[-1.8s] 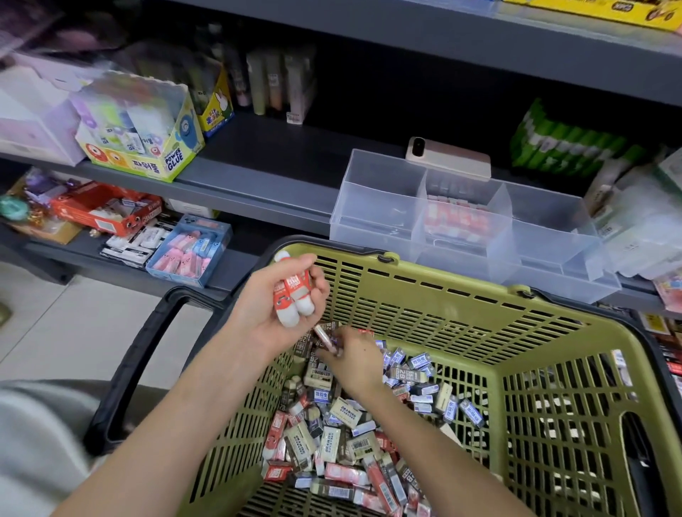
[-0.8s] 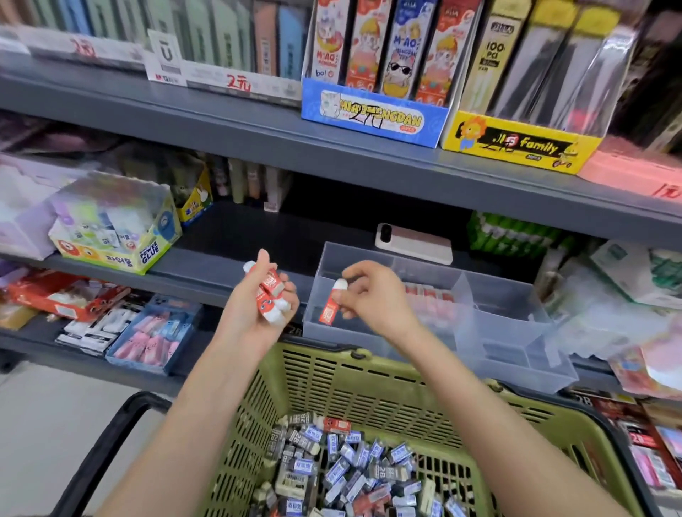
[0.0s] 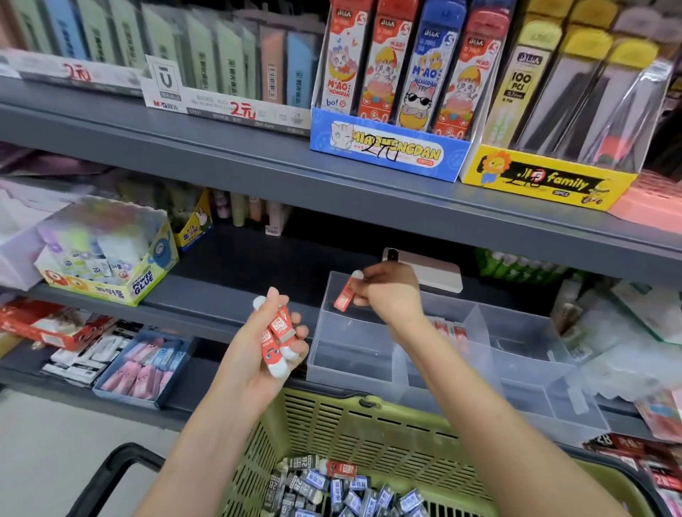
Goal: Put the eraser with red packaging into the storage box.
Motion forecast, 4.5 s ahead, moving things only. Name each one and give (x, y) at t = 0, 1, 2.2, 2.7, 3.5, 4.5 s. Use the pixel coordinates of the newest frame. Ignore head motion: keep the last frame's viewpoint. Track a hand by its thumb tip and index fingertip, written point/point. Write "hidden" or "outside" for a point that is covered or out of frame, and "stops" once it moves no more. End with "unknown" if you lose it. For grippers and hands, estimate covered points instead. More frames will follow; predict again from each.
bunch of red-sleeved erasers: (276, 337) (280, 338) (265, 336) (261, 329) (272, 323) (277, 325)
red-sleeved eraser: (347, 292) hidden hidden (323, 315) stops
red-sleeved eraser: hidden hidden (270, 352) (270, 350) (352, 318) hidden
left hand: (280, 290)/(294, 300) (264, 282)/(306, 299) (263, 296)/(268, 302) (258, 296)/(263, 301) (275, 299)/(280, 298) (283, 300)/(299, 300)
right hand: (353, 282)/(358, 278) (274, 307)/(274, 293) (283, 309)/(298, 323) (270, 366)/(286, 373) (360, 304)/(351, 301) (309, 323)/(305, 302)

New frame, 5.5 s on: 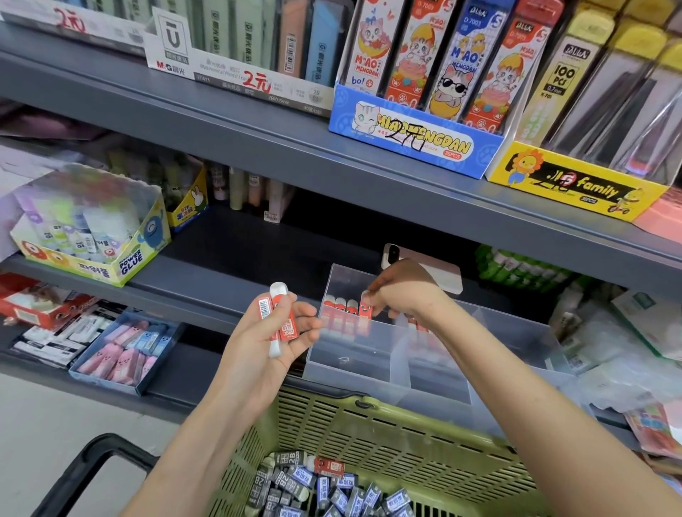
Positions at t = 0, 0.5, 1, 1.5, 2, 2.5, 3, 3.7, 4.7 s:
bunch of red-sleeved erasers: (278, 318) (280, 318) (296, 317) (285, 320) (293, 308) (308, 322) (365, 300) (380, 311) (379, 334)
red-sleeved eraser: hidden hidden (313, 300) (384, 317) (387, 322) hidden hidden hidden (387, 326)
left hand: (290, 298)/(300, 296) (293, 300)/(303, 298) (321, 308)/(327, 302) (284, 300)/(306, 288) (293, 299)/(303, 280) (331, 327)/(323, 295) (324, 311)/(311, 303) (325, 318)/(321, 308) (324, 317)/(326, 311)
right hand: (363, 296)/(366, 302) (369, 308)/(378, 319) (313, 290)/(307, 294) (378, 299)/(379, 294) (382, 293)/(391, 298) (319, 302)/(314, 303) (359, 300)/(366, 283) (370, 298)/(384, 291) (388, 364)/(381, 364)

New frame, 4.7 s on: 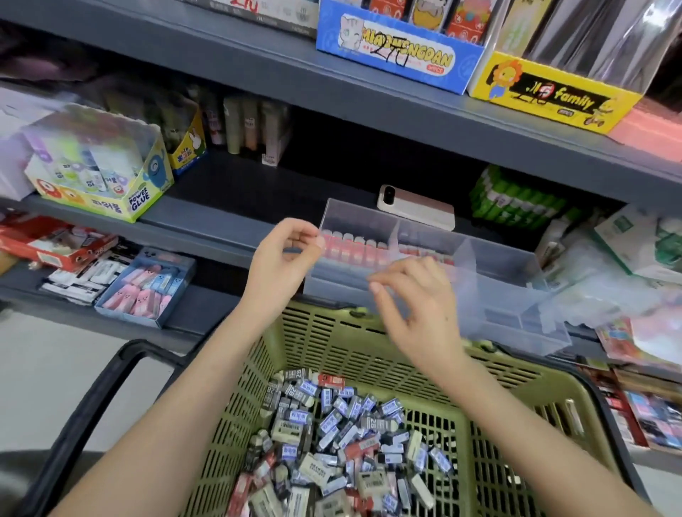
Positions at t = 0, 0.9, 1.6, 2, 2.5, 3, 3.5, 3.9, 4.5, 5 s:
handful of red-sleeved erasers: hidden hidden (289, 447) (299, 440) (340, 500) (329, 479) (379, 481) (373, 473) (360, 468) (358, 469)
left hand: (320, 240)/(322, 235) (277, 410)/(281, 379) (308, 425)/(318, 423) (313, 423)/(325, 414) (376, 472)/(368, 488) (348, 466)/(348, 453) (409, 493)/(401, 459) (394, 505)/(401, 466) (382, 455)/(383, 447) (384, 455)/(380, 444)
right hand: (377, 276)/(372, 279) (270, 446)/(266, 439) outside/(368, 498) outside (370, 492)/(364, 497) (357, 511)/(355, 497) (413, 481)/(399, 470) outside/(404, 510) outside/(379, 515) outside

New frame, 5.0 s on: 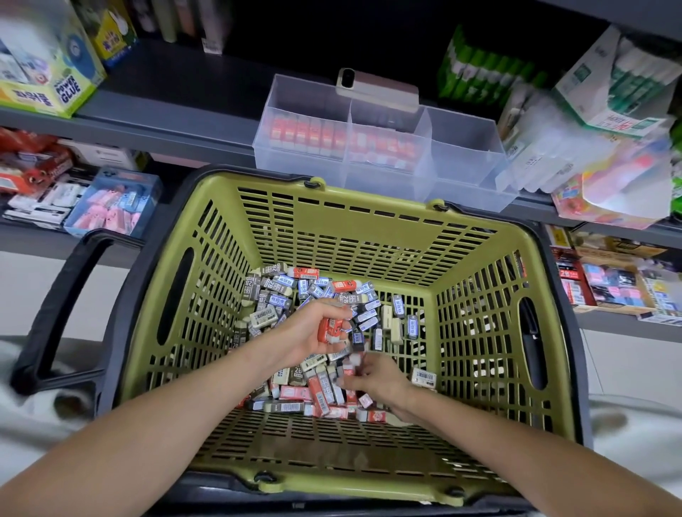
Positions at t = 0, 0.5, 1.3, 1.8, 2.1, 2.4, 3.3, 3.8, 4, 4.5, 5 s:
handful of red-sleeved erasers: (332, 330) (334, 325) (317, 301) (265, 168) (234, 97) (248, 87) (294, 87) (230, 81) (232, 100) (261, 73) (278, 86)
red-sleeved eraser: hidden hidden (368, 338) (379, 156) (387, 101) (368, 112) (359, 124) (354, 130) (354, 130) hidden hidden
red-sleeved eraser: hidden hidden hidden hidden hidden hidden (315, 107) (380, 121) (366, 130) hidden hidden
left hand: (354, 316)/(352, 310) (366, 311)/(361, 308) (346, 285)/(332, 282) (298, 154)/(282, 148) (264, 73)/(243, 80) (279, 68)/(256, 66) (324, 70)/(321, 80) (251, 66)/(239, 65) (249, 86)/(237, 90) (289, 70)/(276, 61) (313, 78)/(316, 102)
right hand: (333, 383)/(341, 375) (339, 331)/(340, 317) (366, 320)/(377, 332) (391, 149)/(402, 136) (404, 81)/(419, 77) (370, 99)/(383, 97) (330, 89)/(319, 85) (386, 109)/(383, 107) (370, 124)/(371, 127) (335, 75)/(327, 69) (361, 91)/(350, 87)

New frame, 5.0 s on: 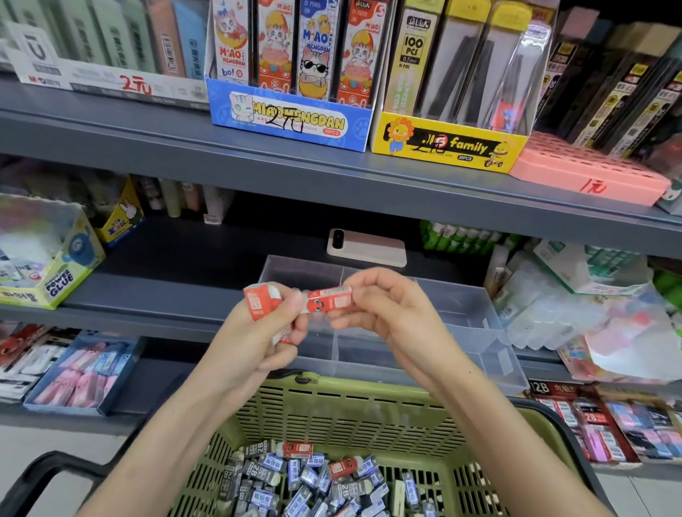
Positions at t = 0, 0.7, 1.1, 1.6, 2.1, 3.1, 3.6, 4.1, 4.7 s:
handful of red-sleeved erasers: (266, 305) (217, 300) (187, 299) (213, 298) (206, 306) (239, 300) (296, 292) (293, 299) (293, 299)
red-sleeved eraser: (328, 301) (333, 275) (272, 291) (270, 294) stops
red-sleeved eraser: hidden hidden hidden (228, 290) (292, 292) (284, 296) stops
left hand: (302, 296)/(305, 314) (237, 278)/(245, 277) (202, 270)/(211, 279) (244, 292)/(242, 295) (215, 282)/(229, 297) (232, 286)/(235, 289) (253, 303)/(256, 282) (253, 303)/(257, 280) (335, 419)/(338, 415)
right hand: (351, 293)/(339, 291) (334, 270)/(334, 268) (277, 285)/(274, 278) (244, 255)/(239, 270) (293, 279)/(296, 283) (239, 313)/(224, 291) (292, 280)/(302, 272) (297, 284)/(296, 269) (365, 469)/(361, 446)

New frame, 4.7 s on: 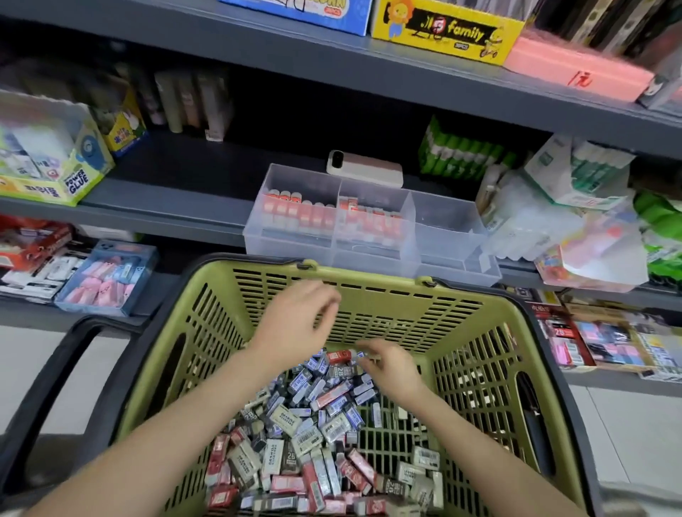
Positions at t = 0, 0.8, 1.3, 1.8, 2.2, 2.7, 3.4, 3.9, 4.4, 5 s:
bundle of red-sleeved erasers: hidden hidden (321, 388) (291, 391) (308, 411) (305, 410) (323, 409) (321, 399) (322, 400) (318, 379)
red-sleeved eraser: hidden hidden hidden hidden hidden (371, 512) (371, 512) (379, 514) (386, 516) (401, 454)
left hand: (332, 302)/(335, 301) (297, 353)/(303, 340) (334, 349)/(340, 364) (323, 383)/(309, 383) (335, 392)/(325, 387) (340, 396)/(328, 390) (354, 390)/(350, 389) (346, 379)/(343, 377) (348, 384)/(343, 376) (351, 376)/(332, 359)
right hand: (357, 354)/(354, 339) (359, 384)/(359, 381) (324, 367)/(331, 380) (325, 402)/(332, 400) (351, 456)/(359, 450) (359, 479)/(370, 476) (359, 413)/(360, 399) (359, 502)/(351, 478) (353, 510)/(347, 486) (367, 432)/(374, 445)

